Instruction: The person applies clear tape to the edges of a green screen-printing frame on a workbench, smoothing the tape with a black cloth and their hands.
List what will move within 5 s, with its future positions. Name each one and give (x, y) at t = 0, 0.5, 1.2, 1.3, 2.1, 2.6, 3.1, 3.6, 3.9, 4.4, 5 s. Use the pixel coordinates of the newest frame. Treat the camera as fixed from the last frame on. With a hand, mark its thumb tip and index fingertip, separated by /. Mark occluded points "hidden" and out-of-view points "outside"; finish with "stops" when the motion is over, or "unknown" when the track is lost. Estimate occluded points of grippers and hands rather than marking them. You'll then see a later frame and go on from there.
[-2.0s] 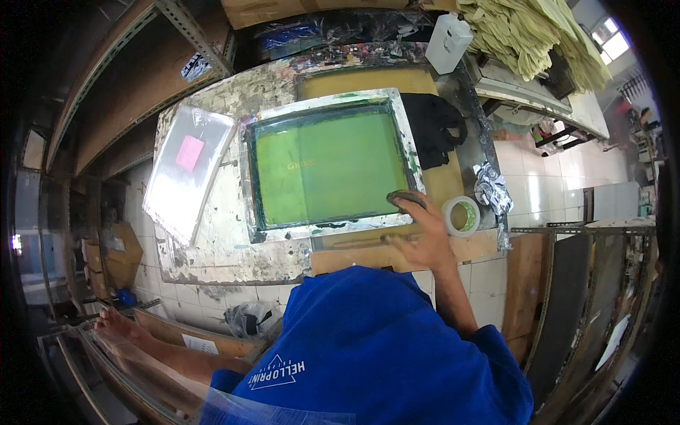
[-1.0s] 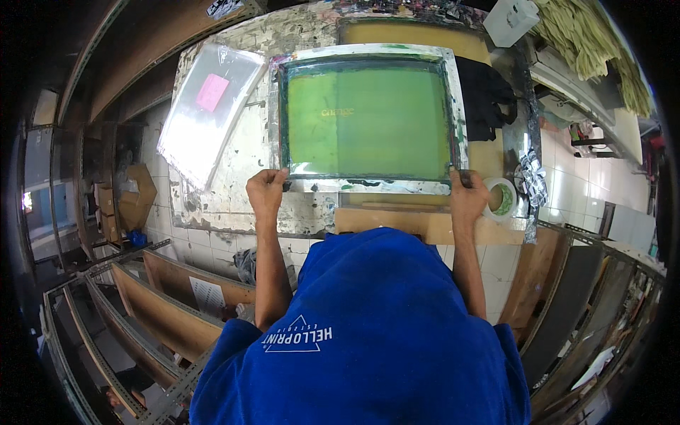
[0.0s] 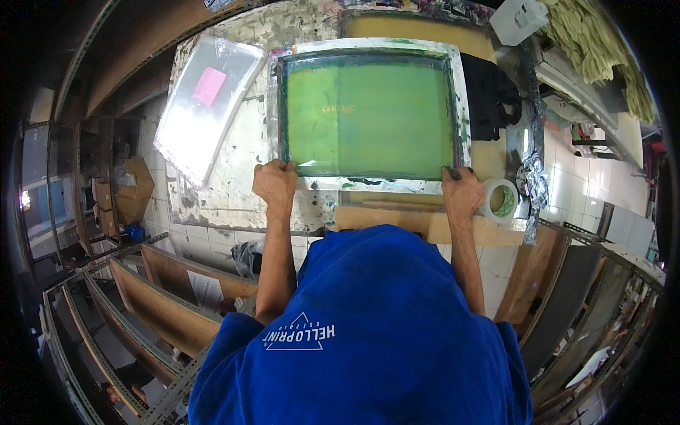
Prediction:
black cloth: (491, 98) (491, 98) (489, 91) (484, 94) (391, 153) (320, 147) (342, 149) (413, 152) (428, 142) (315, 147) (399, 146)
left hand: (290, 166)/(284, 167) (292, 167)/(281, 162) (324, 186)/(282, 158) stops
right hand: (446, 173)/(457, 171) (447, 171)/(458, 163) (482, 87)/(488, 73) (484, 77)/(489, 69) (392, 166)/(390, 148) (303, 161)/(299, 152) (347, 158)/(338, 163) (434, 166)/(423, 154) (449, 165)/(437, 140) (321, 163)/(320, 146) (423, 164)/(408, 142)

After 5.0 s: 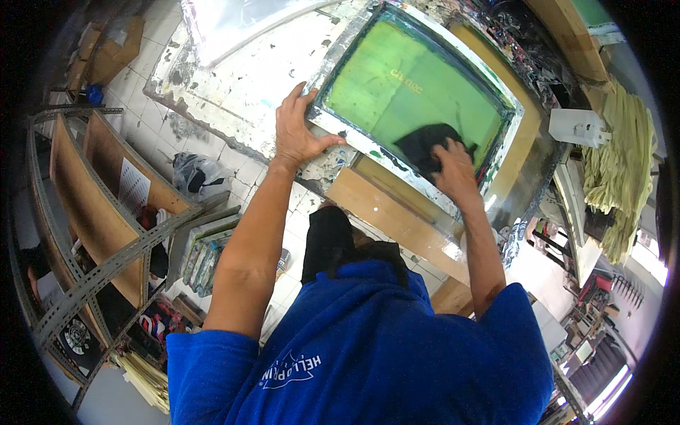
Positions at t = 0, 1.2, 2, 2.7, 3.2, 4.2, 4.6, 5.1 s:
green screen-printing frame: (419, 104) (419, 104) (421, 103) (442, 116) (428, 105) (413, 114) stops
black cloth: (430, 149) (368, 100) (528, 185) stops
left hand: (344, 144)/(314, 91) (344, 144)/(312, 91) (343, 137)/(304, 85) (389, 114)/(360, 101) (363, 82)/(351, 61) (354, 77)/(349, 43) (379, 50)/(377, 27) (401, 26)/(381, 15)
right hand: (436, 176)/(436, 150) (360, 111)/(362, 103) (475, 152)/(495, 156) (480, 184)/(489, 190) (426, 197)/(432, 188) (447, 190)/(480, 173) (443, 200)/(473, 184) (439, 201)/(470, 187)

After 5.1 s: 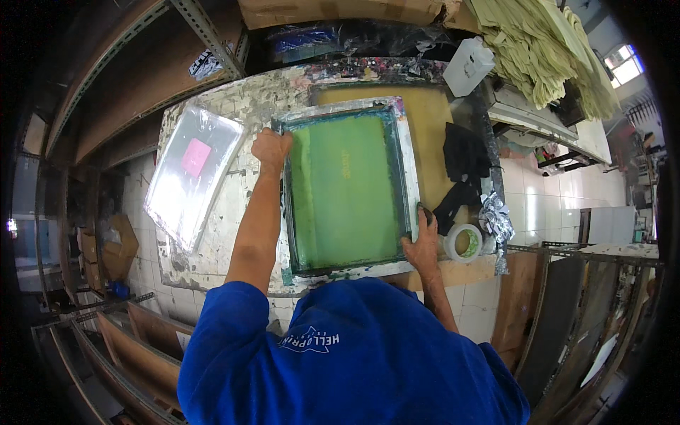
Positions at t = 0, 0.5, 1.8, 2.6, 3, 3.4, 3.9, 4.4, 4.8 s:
roll of clear tape: (463, 242) (463, 242) (465, 233) (465, 234) (468, 235) (455, 227) (464, 229) (461, 233) (461, 233)
left hand: (287, 134)/(269, 137) (287, 139)/(268, 133) (297, 260)/(281, 254) (297, 262)/(281, 254) (298, 262)/(282, 252) (297, 263)/(279, 249) (301, 289)/(281, 257) stops
right hand: (407, 237)/(422, 207) (409, 238)/(424, 211) (458, 253)/(464, 242) (457, 253)/(463, 243) (461, 254)/(469, 241) (455, 248)/(461, 232) (459, 241)/(466, 226) (451, 251)/(455, 235) (449, 251)/(455, 237)

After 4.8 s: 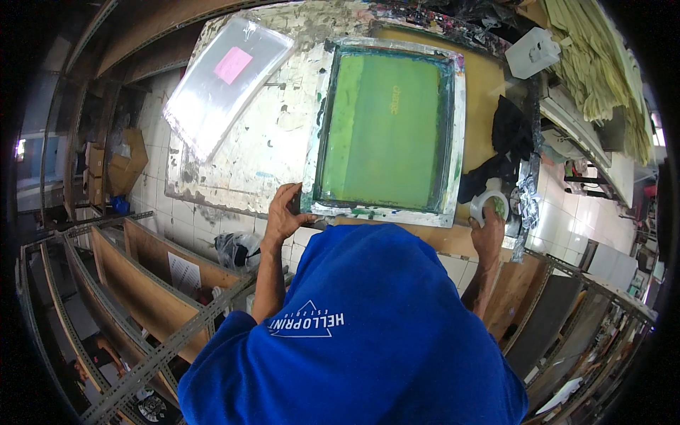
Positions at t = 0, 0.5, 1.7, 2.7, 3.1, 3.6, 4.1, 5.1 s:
roll of clear tape: (490, 207) (494, 208) (505, 268) (457, 205) (457, 189) (422, 176) (469, 184) (480, 188)
left hand: (314, 219)/(301, 185) (297, 216)/(296, 177) (478, 160)/(485, 158) (432, 189)/(439, 171) (407, 162)/(401, 138) (372, 156)/(365, 158) (320, 150)/(311, 154) (285, 158)/(281, 158)
right hand: (474, 222)/(483, 209) (484, 221)/(495, 208) (513, 288)/(511, 268) (454, 220)/(457, 203) (458, 206)/(470, 180) (437, 197)/(439, 166) (470, 201)/(479, 175) (470, 187)/(474, 177)

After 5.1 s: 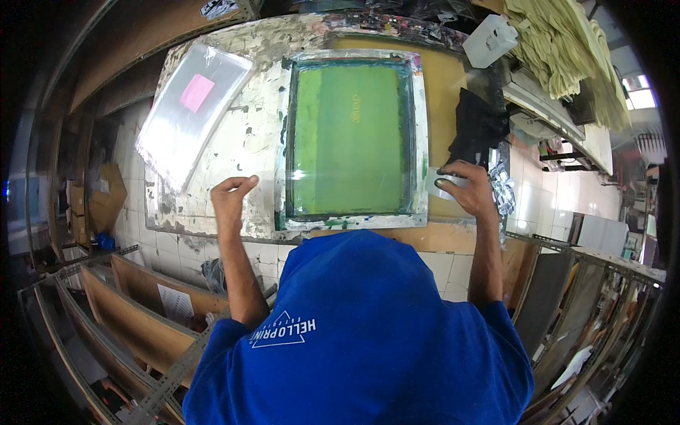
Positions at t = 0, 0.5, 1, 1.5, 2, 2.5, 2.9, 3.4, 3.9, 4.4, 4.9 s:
roll of clear tape: (448, 184) (499, 256) (510, 318) (468, 185) (461, 211) stops
strip of clear tape: (342, 183) (267, 320) (219, 391) (210, 388) (204, 393) (213, 369) (325, 166) (354, 93) (356, 64) stops
left hand: (254, 180)/(251, 180) (95, 237)/(92, 229) (87, 269)/(83, 261) (89, 281)/(84, 273) (86, 281)/(82, 271) (95, 252)/(90, 240) (170, 171)/(169, 152) (277, 91)/(261, 73) (294, 68)/(273, 65) (298, 74)/(282, 70) (299, 76)/(284, 67)
right hand: (439, 183)/(442, 173) (481, 315)/(497, 326) (495, 392)/(489, 417) (459, 189)/(468, 186) (448, 213)/(465, 198) (441, 372)/(439, 364) (451, 152)/(461, 133) (435, 97)/(441, 92) (414, 69)/(429, 56) (408, 74)/(415, 58) (407, 73)/(409, 61)

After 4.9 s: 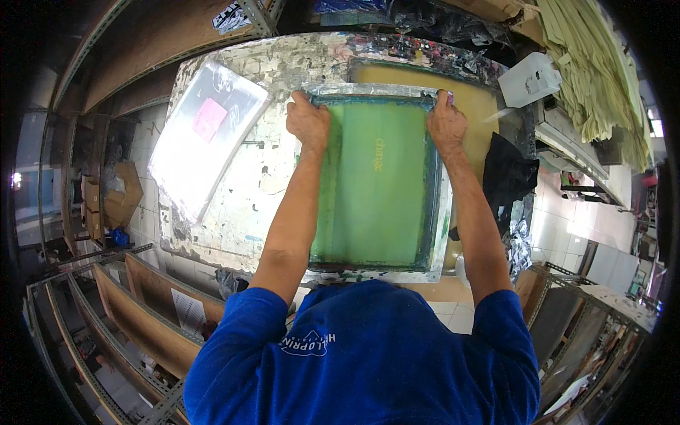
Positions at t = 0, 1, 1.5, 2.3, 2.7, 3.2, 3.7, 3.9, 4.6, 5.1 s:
black cloth: (509, 175) (509, 175) (504, 173) (439, 128) (381, 117) (413, 126) (441, 132) (434, 129) (389, 116) (436, 130)
left hand: (320, 107)/(303, 97) (311, 104)/(298, 93) (320, 140)/(297, 118) stops
right hand: (436, 109)/(440, 97) (437, 111)/(457, 94) (490, 168)/(501, 158) (411, 121)/(418, 109) (338, 122)/(340, 111) (377, 121)/(380, 111) (416, 117)/(425, 113) (396, 115)/(404, 112) (353, 119)/(346, 106) (420, 122)/(426, 113)

